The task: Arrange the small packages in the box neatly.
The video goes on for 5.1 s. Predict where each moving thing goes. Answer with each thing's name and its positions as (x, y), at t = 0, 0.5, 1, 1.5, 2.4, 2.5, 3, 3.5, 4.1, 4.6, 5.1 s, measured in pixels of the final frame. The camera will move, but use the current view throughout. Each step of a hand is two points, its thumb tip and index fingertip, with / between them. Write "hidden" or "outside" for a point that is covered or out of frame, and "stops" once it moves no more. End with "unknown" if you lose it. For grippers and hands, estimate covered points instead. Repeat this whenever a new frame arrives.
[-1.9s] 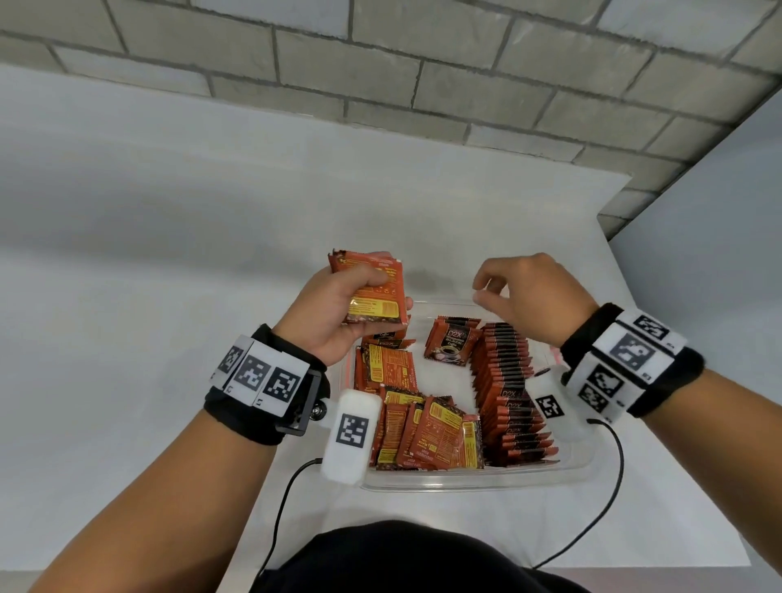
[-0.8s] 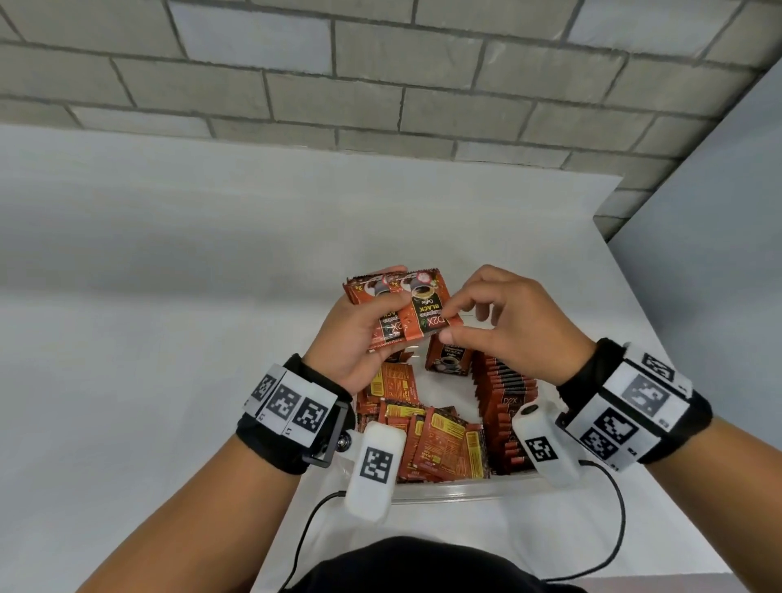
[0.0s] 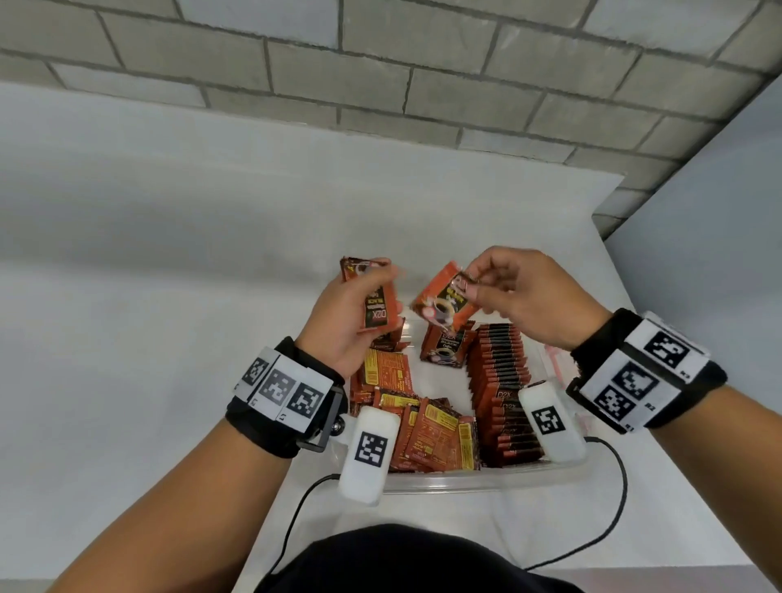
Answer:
bunch of orange coffee sachets: (373, 295) (373, 298) (374, 299) (376, 300) (374, 299) (375, 300) (400, 310) (418, 318) (408, 299) (409, 302) (375, 295)
red and black coffee sachet: (445, 298) (443, 345) (440, 341) (439, 343) (440, 343) (440, 343) (452, 348) (452, 348) (452, 348) (452, 348) hidden
red and black coffee sachet: hidden hidden hidden hidden hidden hidden (409, 314) (476, 295) (465, 298) (462, 312) (441, 340)
left hand: (402, 270)/(400, 263) (393, 271)/(396, 267) (397, 273)/(398, 274) (397, 273)/(399, 273) (396, 274)/(397, 276) (394, 274)/(397, 276) (421, 294)/(425, 282) (454, 280)/(459, 283) (454, 299)/(453, 278) (444, 315)/(441, 274) (400, 280)/(399, 256)
right hand: (463, 291)/(465, 285) (463, 337)/(464, 339) (466, 333)/(468, 337) (463, 331)/(461, 329) (452, 335)/(461, 328) (451, 335)/(461, 324) (470, 291)/(481, 291) (480, 293)/(491, 282) (462, 289)/(463, 274) (459, 305)/(449, 287) (451, 330)/(453, 326)

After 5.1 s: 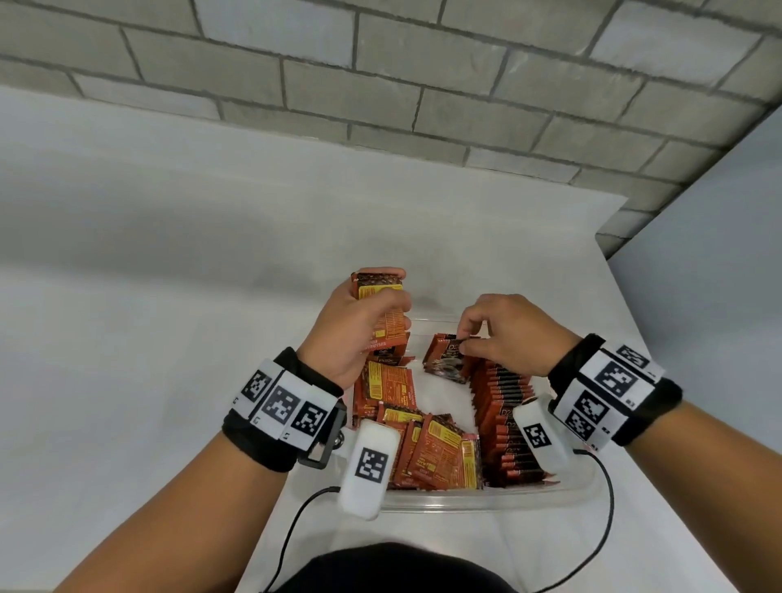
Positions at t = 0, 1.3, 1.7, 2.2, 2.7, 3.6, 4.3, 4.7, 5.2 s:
bunch of orange coffee sachets: (382, 309) (377, 310) (377, 310) (381, 312) (418, 329) (410, 318) (378, 306) stops
red and black coffee sachet: (447, 357) (445, 362) (446, 362) (451, 362) (473, 371) (473, 371) hidden hidden hidden
red and black coffee sachet: hidden hidden hidden (385, 317) (436, 343) (451, 326) (448, 364) stops
left hand: (408, 295)/(407, 271) (398, 289)/(404, 273) (399, 290)/(404, 275) (388, 290)/(401, 281) (452, 323)/(455, 297) (448, 308)/(450, 287) (395, 280)/(394, 272) (395, 278)/(395, 271) (401, 281)/(401, 275)
right hand: (457, 346)/(458, 342) (470, 344)/(460, 348) (468, 347)/(460, 344) (463, 346)/(469, 336) (458, 325)/(450, 294) (463, 312)/(453, 278) (468, 366)/(461, 364) (473, 356)/(469, 365) (459, 363)/(461, 352)

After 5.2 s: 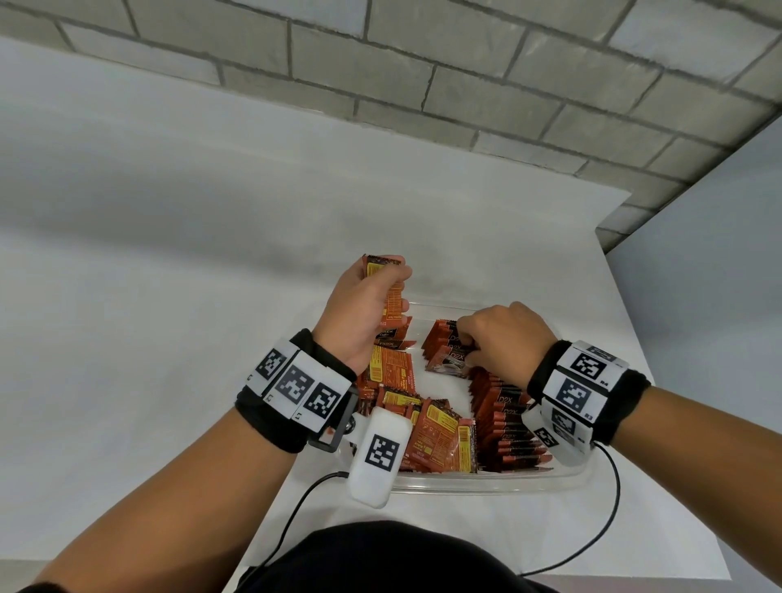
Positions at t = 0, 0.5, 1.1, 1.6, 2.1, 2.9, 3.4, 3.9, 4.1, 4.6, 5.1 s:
bunch of orange coffee sachets: (387, 290) (392, 297) (410, 306) (404, 298) (390, 290) (387, 292) (390, 292) (392, 295) (408, 304) (493, 302) (480, 321)
red and black coffee sachet: hidden (397, 299) (463, 275) (449, 305) (454, 364) (451, 356) (450, 357) (451, 360) (457, 362) stops
left hand: (409, 263)/(409, 257) (400, 276)/(408, 273) (437, 265)/(445, 276) (441, 301)/(445, 269) (412, 257)/(416, 255) (411, 255)/(415, 257) (412, 256)/(419, 258) (407, 267)/(415, 268) (415, 290)/(424, 280) (461, 269)/(468, 296) (472, 303)/(480, 297)
right hand: (460, 349)/(462, 338) (460, 343)/(468, 332) (480, 290)/(498, 292) (469, 295)/(467, 274) (474, 359)/(468, 357) (477, 353)/(477, 357) (471, 346)/(473, 347) (464, 355)/(473, 343) (470, 332)/(482, 328) (513, 309)/(522, 311) (517, 328)/(511, 295)

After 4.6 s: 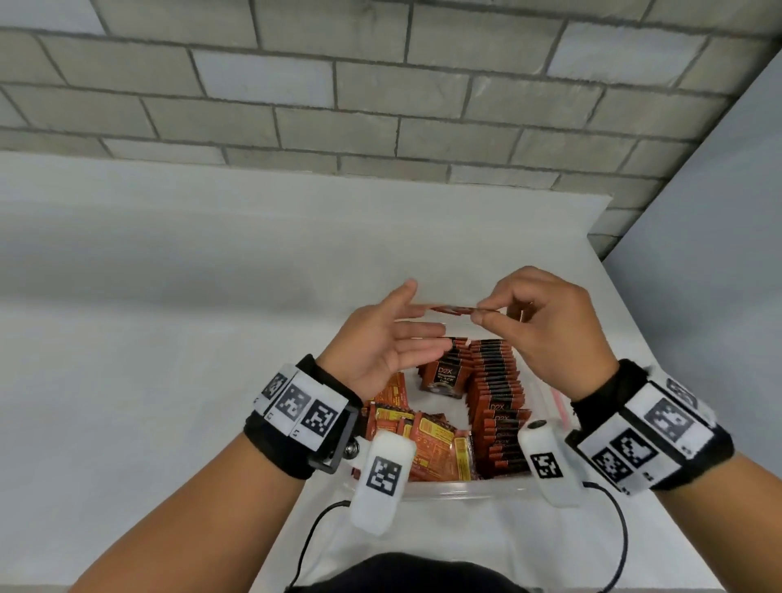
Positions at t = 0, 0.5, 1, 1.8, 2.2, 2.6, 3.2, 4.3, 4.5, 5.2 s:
bunch of orange coffee sachets: (452, 311) (445, 330) (448, 377) (443, 382) hidden hidden hidden hidden hidden hidden
left hand: (421, 286)/(436, 309) (435, 315)/(442, 309) (429, 304)/(433, 329) (440, 323)/(443, 345) (439, 319)/(427, 340) (435, 324)/(420, 349) (434, 325)/(437, 345) (432, 325)/(440, 348) (432, 324)/(442, 346) (431, 327)/(432, 348)
right hand: (471, 315)/(478, 316) (476, 332)/(466, 303) (465, 373)/(463, 364) (454, 381)/(460, 364) (451, 413)/(458, 413) (449, 404)/(466, 404) (483, 371)/(469, 363) (461, 376)/(461, 368) (458, 382)/(456, 380) (456, 411)/(460, 399)

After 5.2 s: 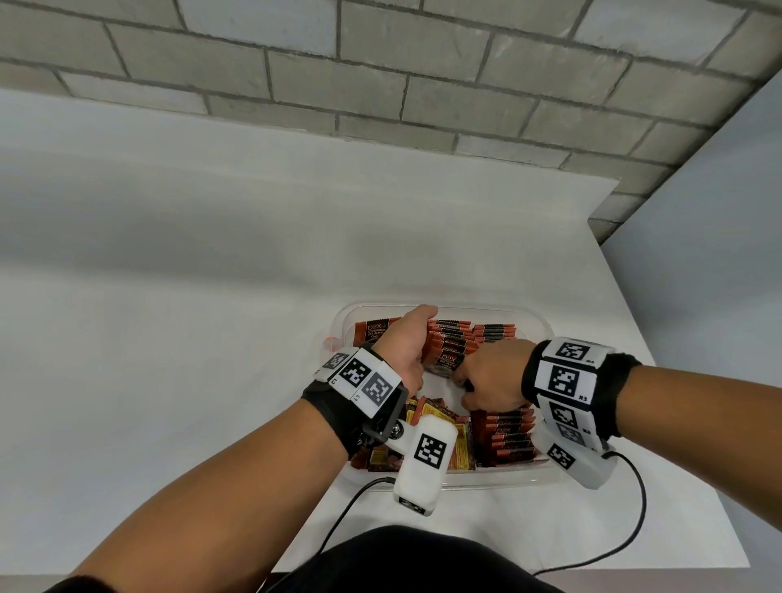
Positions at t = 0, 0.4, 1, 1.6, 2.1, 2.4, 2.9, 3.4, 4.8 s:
bunch of orange coffee sachets: hidden hidden hidden hidden (424, 434) (424, 434) (400, 440) (397, 438) (445, 320)
left hand: (436, 311)/(438, 333) (441, 318)/(445, 342) (443, 319)/(455, 343) (445, 317)/(457, 340) (400, 280)/(416, 298) (315, 307)/(321, 309) (338, 343)/(334, 326) (325, 332)/(323, 324) (435, 328)/(444, 305)
right hand: (458, 398)/(459, 385) (461, 399)/(473, 398) (460, 386)/(464, 385) (460, 381)/(464, 384) (442, 386)/(438, 377) (425, 416)/(412, 386) (408, 443)/(404, 414) (395, 445)/(385, 428) (481, 312)/(475, 300)

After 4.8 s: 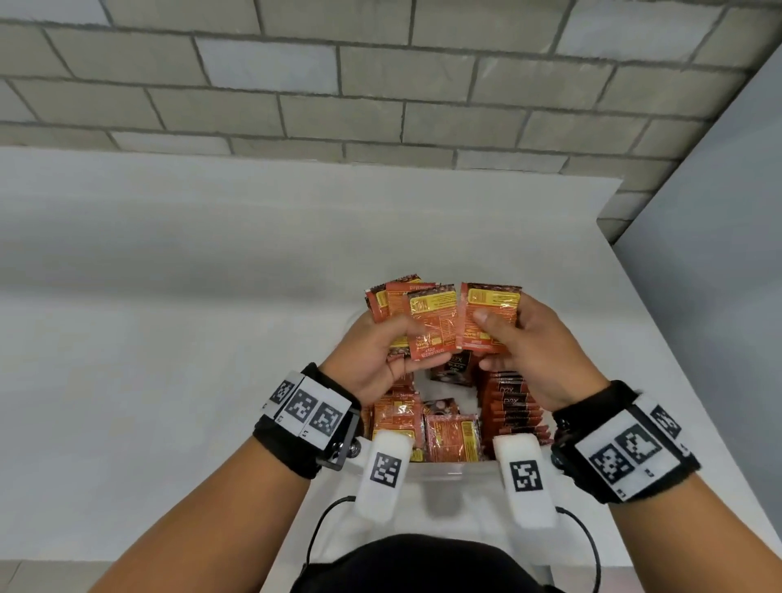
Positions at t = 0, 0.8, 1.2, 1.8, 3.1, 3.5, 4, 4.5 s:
bunch of orange coffee sachets: (442, 318) (464, 326) (460, 327) (475, 315) (438, 328) (438, 332) (411, 317) (414, 311)
red and black coffee sachet: hidden hidden hidden hidden hidden (444, 334) (443, 318) (453, 333)
left hand: (432, 325)/(440, 304) (438, 318)/(449, 307) (431, 322)/(446, 313) (434, 315)/(440, 309) (457, 316)/(471, 308) (459, 327)/(467, 301) (433, 303)/(444, 289) (446, 319)/(444, 287)
right hand: (475, 308)/(470, 298) (489, 324)/(483, 308) (483, 323)/(476, 305) (485, 312)/(479, 291) (412, 378)/(414, 256) (455, 310)/(454, 269) (457, 348)/(463, 340) (460, 320)/(449, 301)

